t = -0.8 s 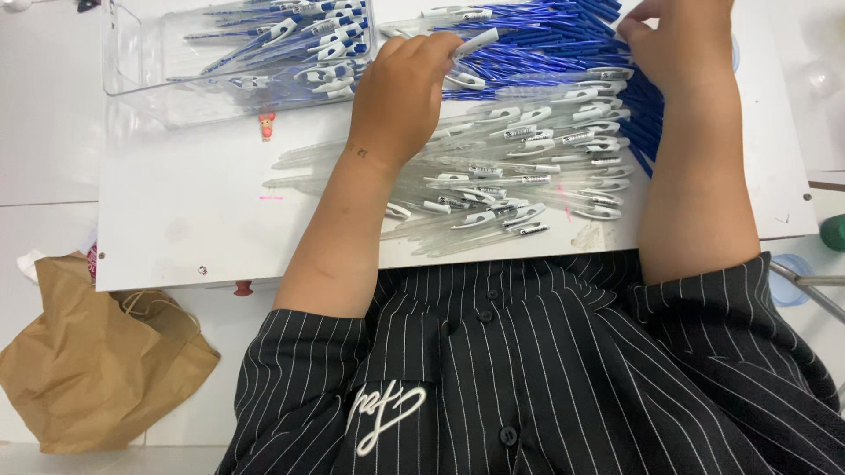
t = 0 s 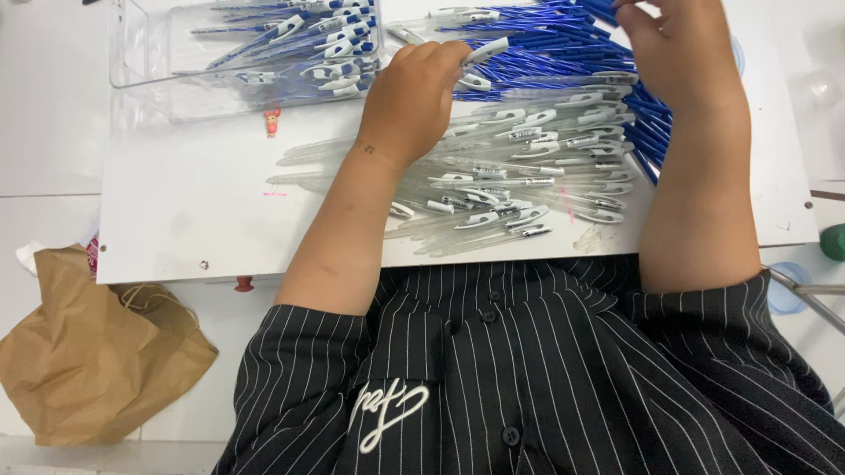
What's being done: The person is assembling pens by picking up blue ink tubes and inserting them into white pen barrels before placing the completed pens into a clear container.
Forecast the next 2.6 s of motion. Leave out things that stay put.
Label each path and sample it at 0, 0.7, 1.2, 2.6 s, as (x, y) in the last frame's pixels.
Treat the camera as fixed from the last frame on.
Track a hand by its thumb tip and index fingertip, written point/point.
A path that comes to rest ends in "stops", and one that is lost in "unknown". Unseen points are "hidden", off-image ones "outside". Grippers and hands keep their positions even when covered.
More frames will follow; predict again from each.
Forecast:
left hand: (445, 74)/(465, 63) (452, 75)/(470, 66) (458, 78)/(471, 74) (463, 78)/(468, 84)
right hand: (620, 10)/outside (577, 38)/(570, 44) (574, 33)/(567, 40) (556, 39)/(555, 52)

